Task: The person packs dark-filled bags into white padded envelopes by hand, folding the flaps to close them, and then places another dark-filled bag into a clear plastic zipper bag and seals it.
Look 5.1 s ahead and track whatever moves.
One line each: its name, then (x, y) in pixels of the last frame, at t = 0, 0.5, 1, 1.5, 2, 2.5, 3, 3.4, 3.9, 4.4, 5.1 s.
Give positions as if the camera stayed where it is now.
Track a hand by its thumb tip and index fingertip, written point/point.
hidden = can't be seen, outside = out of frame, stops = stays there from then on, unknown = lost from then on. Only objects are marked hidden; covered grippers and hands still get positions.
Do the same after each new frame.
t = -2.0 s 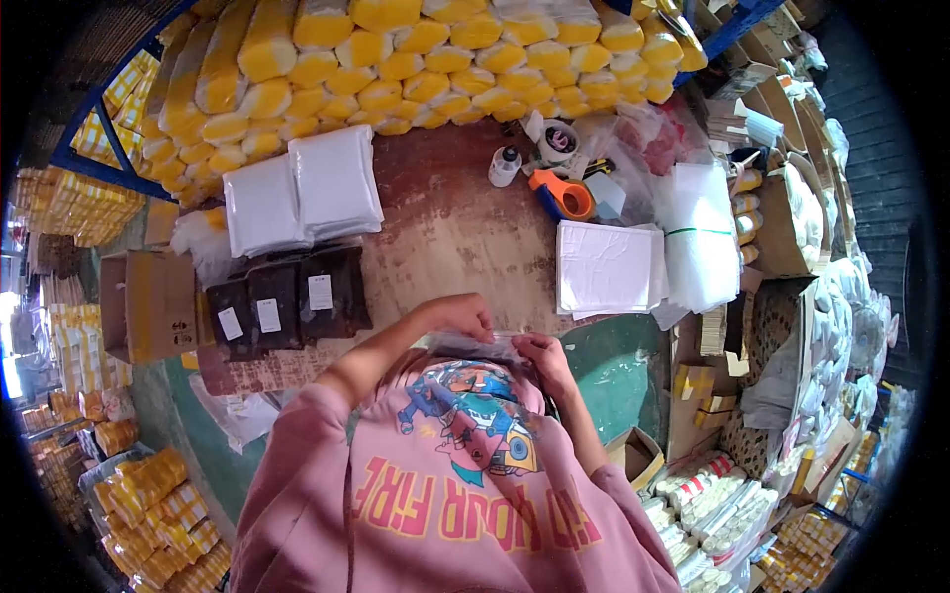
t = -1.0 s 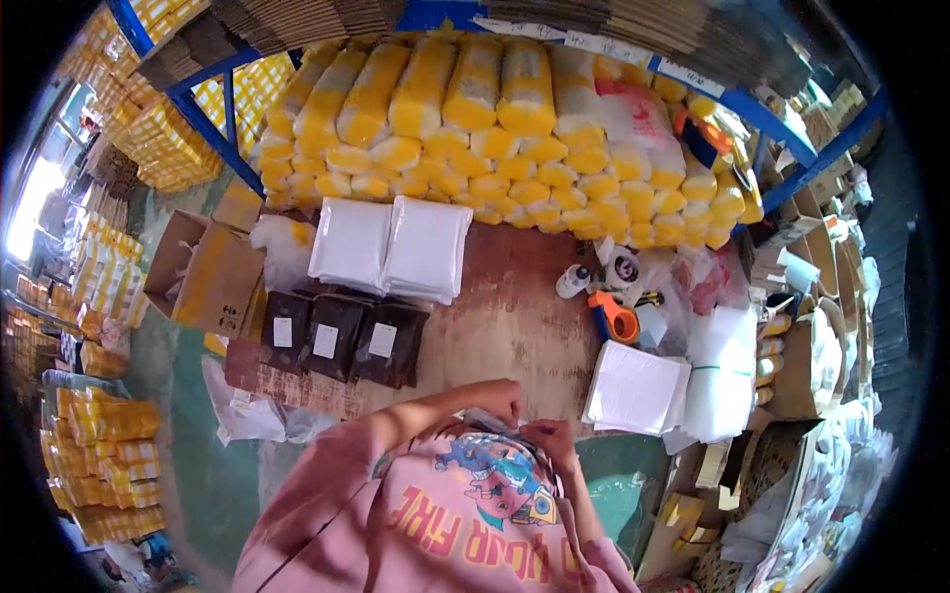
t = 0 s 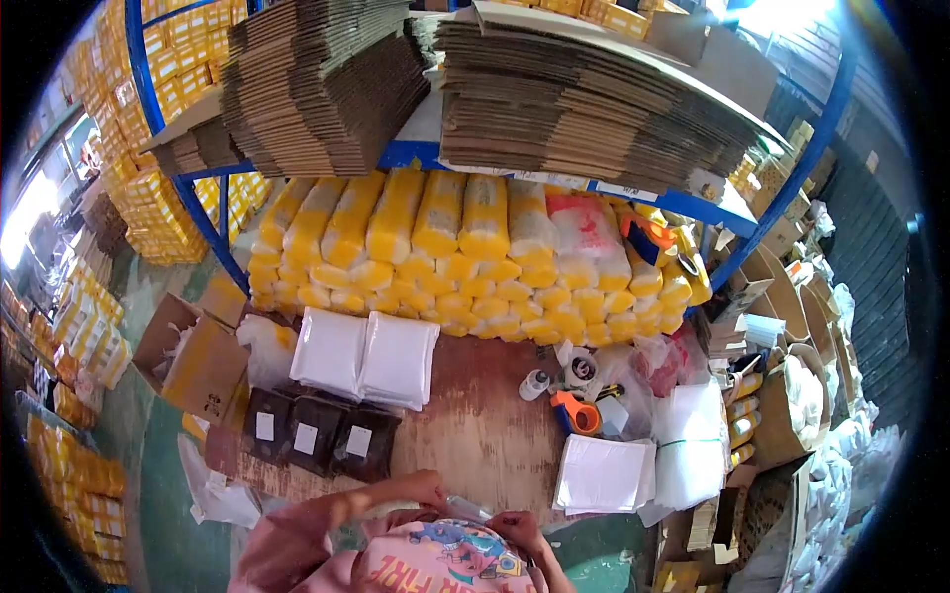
dark-filled bag in a clear zipper bag: (466, 511) (464, 516) (470, 510) (488, 515) (475, 517) (477, 519) (525, 531) (608, 546) (620, 543) (647, 568) (620, 546)
left hand: (449, 511)/(433, 506) (464, 515)/(455, 512) (452, 506)/(447, 506) (467, 519)/(474, 514) (463, 521)/(472, 512) (463, 520)/(466, 514) (509, 529)/(509, 517) (609, 531)/(601, 533) (635, 503)/(615, 512) (630, 500)/(629, 494) (586, 490)/(603, 480)
right hand: (493, 526)/(490, 524) (473, 517)/(474, 516) (490, 527)/(499, 525) (500, 536)/(489, 524) (489, 530)/(493, 524) (487, 531)/(491, 523) (536, 543)/(540, 536) (631, 527)/(618, 527) (640, 531)/(628, 525) (668, 551)/(654, 544) (623, 525)/(607, 511)

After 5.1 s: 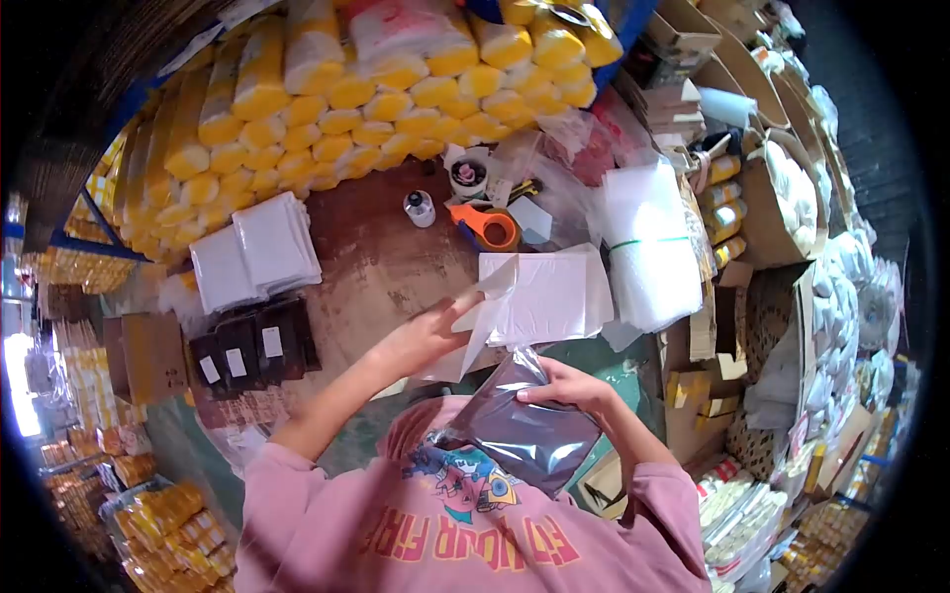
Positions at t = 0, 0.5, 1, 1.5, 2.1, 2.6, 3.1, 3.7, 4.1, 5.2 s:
dark-filled bag in a clear zipper bag: (525, 423) (498, 406) (454, 409) (470, 422) (495, 413) (479, 387) (451, 369) (451, 373) (428, 375) hidden
white padded envelope: (487, 311) (392, 310) (391, 293) (395, 286) (414, 276) (469, 255) (462, 218) (456, 241) (446, 253) (434, 316)
left hand: (459, 348)/(480, 331) (380, 338)/(383, 330) (395, 342)/(420, 320) (409, 370)/(454, 349) (429, 378)/(466, 360) (408, 315)/(417, 311) (399, 310)/(410, 320) (435, 342)/(435, 322) (395, 321)/(418, 310) (409, 343)/(419, 330)
right hand: (519, 395)/(505, 369) (502, 373)/(499, 344) (434, 381)/(434, 361) (450, 382)/(444, 362) (483, 374)/(498, 344) (492, 343)/(495, 316) (481, 329)/(486, 316) (482, 308)/(484, 292) (451, 335)/(459, 313) (435, 355)/(436, 340)

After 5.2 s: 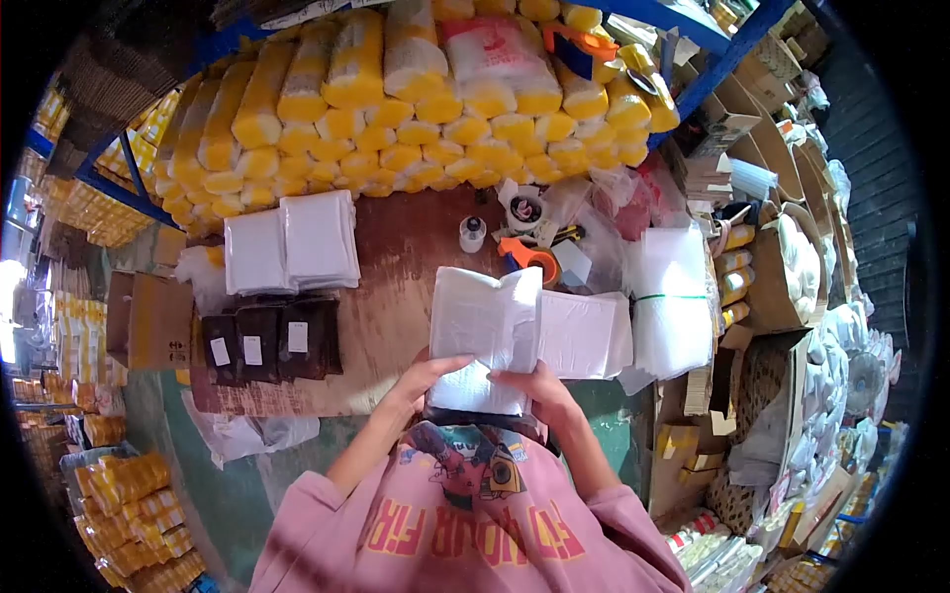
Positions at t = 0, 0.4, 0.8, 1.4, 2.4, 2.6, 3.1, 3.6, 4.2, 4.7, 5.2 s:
white padded envelope: (484, 338) (466, 373) (444, 376) (444, 388) (431, 346) stops
thin white adhesive backing strip: hidden hidden hidden hidden hidden hidden hidden hidden (435, 413) (216, 396) (248, 394)
left hand: (469, 359)/(474, 349) (444, 360)/(457, 363) (427, 366)/(439, 370) (429, 416)/(432, 421) (393, 385)/(396, 396) (405, 396)/(398, 397) (402, 401)/(399, 400) (558, 461)/(553, 462) (393, 414)/(394, 413) (202, 415)/(202, 412) (227, 406)/(226, 406)
right hand: (496, 373)/(493, 360) (473, 366)/(468, 366) (452, 368)/(445, 379) (468, 406)/(464, 409) (475, 380)/(474, 385) (479, 381)/(477, 386) (487, 394)/(483, 398) (509, 428)/(504, 431) (478, 415)/(472, 416) (447, 393)/(443, 395) (422, 408)/(418, 412)

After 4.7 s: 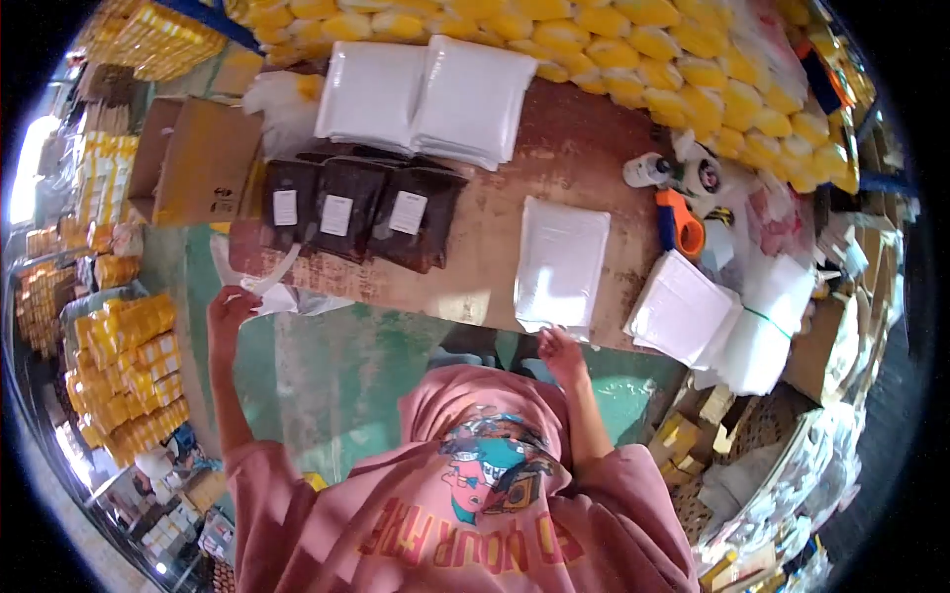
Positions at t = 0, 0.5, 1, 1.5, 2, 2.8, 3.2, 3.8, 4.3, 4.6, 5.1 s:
white padded envelope: (561, 267) (561, 267) (561, 267) (561, 267) (561, 267) (556, 268) (556, 267) (552, 267) (559, 250) stops
thin white adhesive backing strip: (273, 274) (320, 276) (219, 207) (148, 151) hidden hidden hidden hidden hidden hidden hidden
left hand: (249, 300)/(249, 295) (288, 290)/(286, 289) (262, 277)/(263, 271) (127, 195)/(127, 193) (168, 201)/(164, 191) (499, 313)/(501, 309) (512, 313)/(530, 307) (508, 316)/(510, 312) (518, 301)/(518, 299) (512, 291)/(511, 284) (502, 289)/(503, 282)
right hand: (557, 328)/(552, 329) (523, 335)/(517, 337) (536, 351)/(533, 345) (573, 377)/(571, 381) (602, 344)/(611, 343) (583, 319)/(584, 316) (586, 327)/(577, 315) (583, 330)/(576, 319) (588, 318)/(584, 309) (586, 313)/(583, 308) (600, 307)/(600, 299)

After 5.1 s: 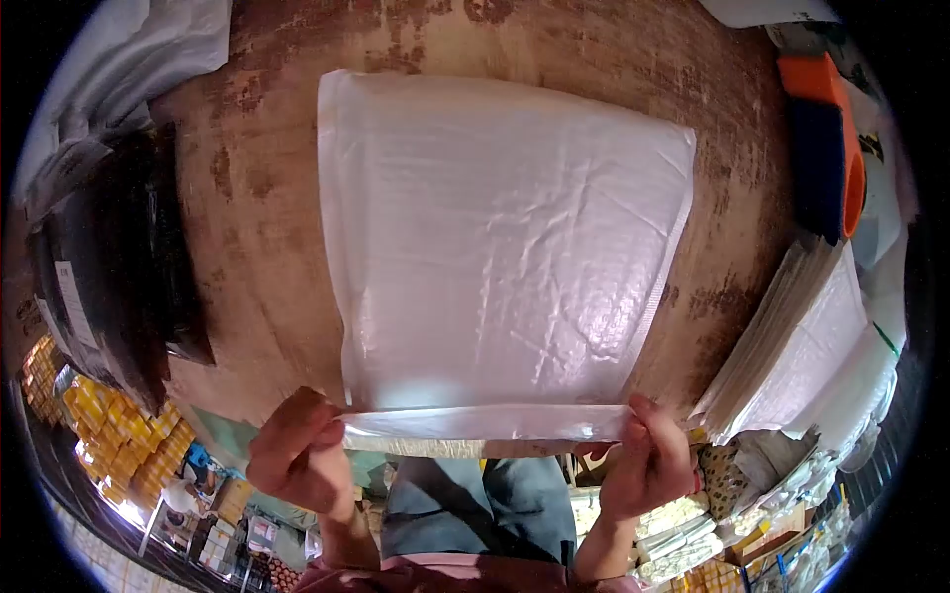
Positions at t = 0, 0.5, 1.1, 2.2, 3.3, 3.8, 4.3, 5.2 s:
white padded envelope: (502, 252) (510, 258) (503, 244) (509, 245) (460, 260) (458, 282) (491, 289) outside
left hand: (328, 420)/(318, 408) (311, 442)/(337, 427) (263, 385)/(260, 382) (297, 374)/(304, 375) (324, 429)/(313, 430) (415, 470)/(357, 404) (387, 428)/(356, 396) outside
right hand: (638, 426)/(643, 401) (635, 445)/(665, 421) (630, 455)/(639, 412) (604, 389)/(604, 403) (446, 378)/(612, 325) (460, 382)/(618, 336) (521, 426)/(633, 338) unknown

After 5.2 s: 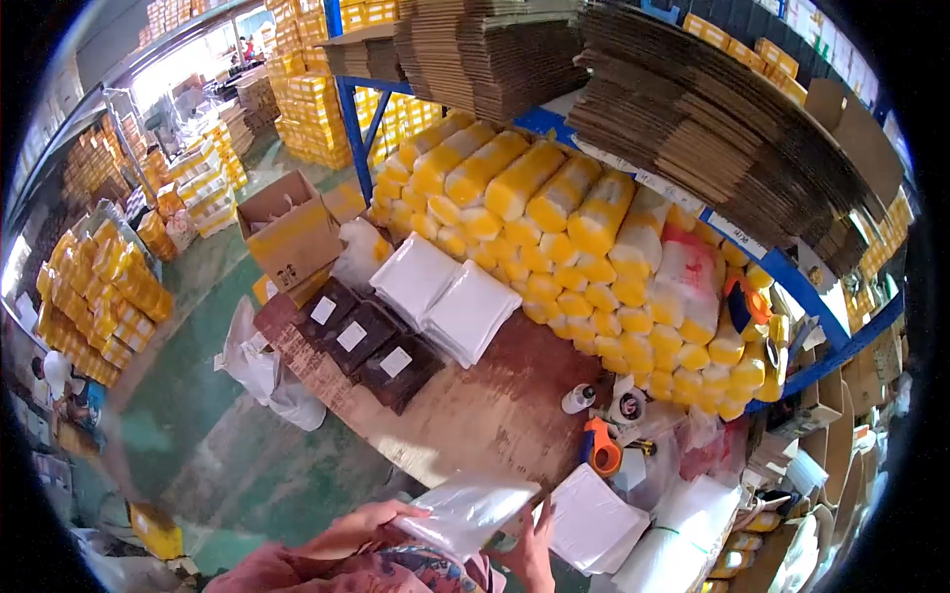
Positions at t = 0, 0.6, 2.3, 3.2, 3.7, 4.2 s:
white padded envelope: (463, 513) (484, 456) (522, 351) stops
dark-filled bag with a white label: (399, 368) (399, 368) (454, 478) (449, 447) stops
empty clear plastic zipper bag: hidden hidden hidden hidden (658, 419) (721, 446)
left hand: (418, 522)/(426, 523) (409, 397)/(418, 417) (445, 488)/(449, 485) (434, 483)/(443, 467) (409, 497)/(408, 505) (431, 495)/(420, 501)
right hand: (484, 551)/(529, 503) (495, 451)/(499, 451) (476, 480)/(480, 474) (645, 516)/(647, 511) (650, 427)/(652, 430) (715, 463)/(709, 469)

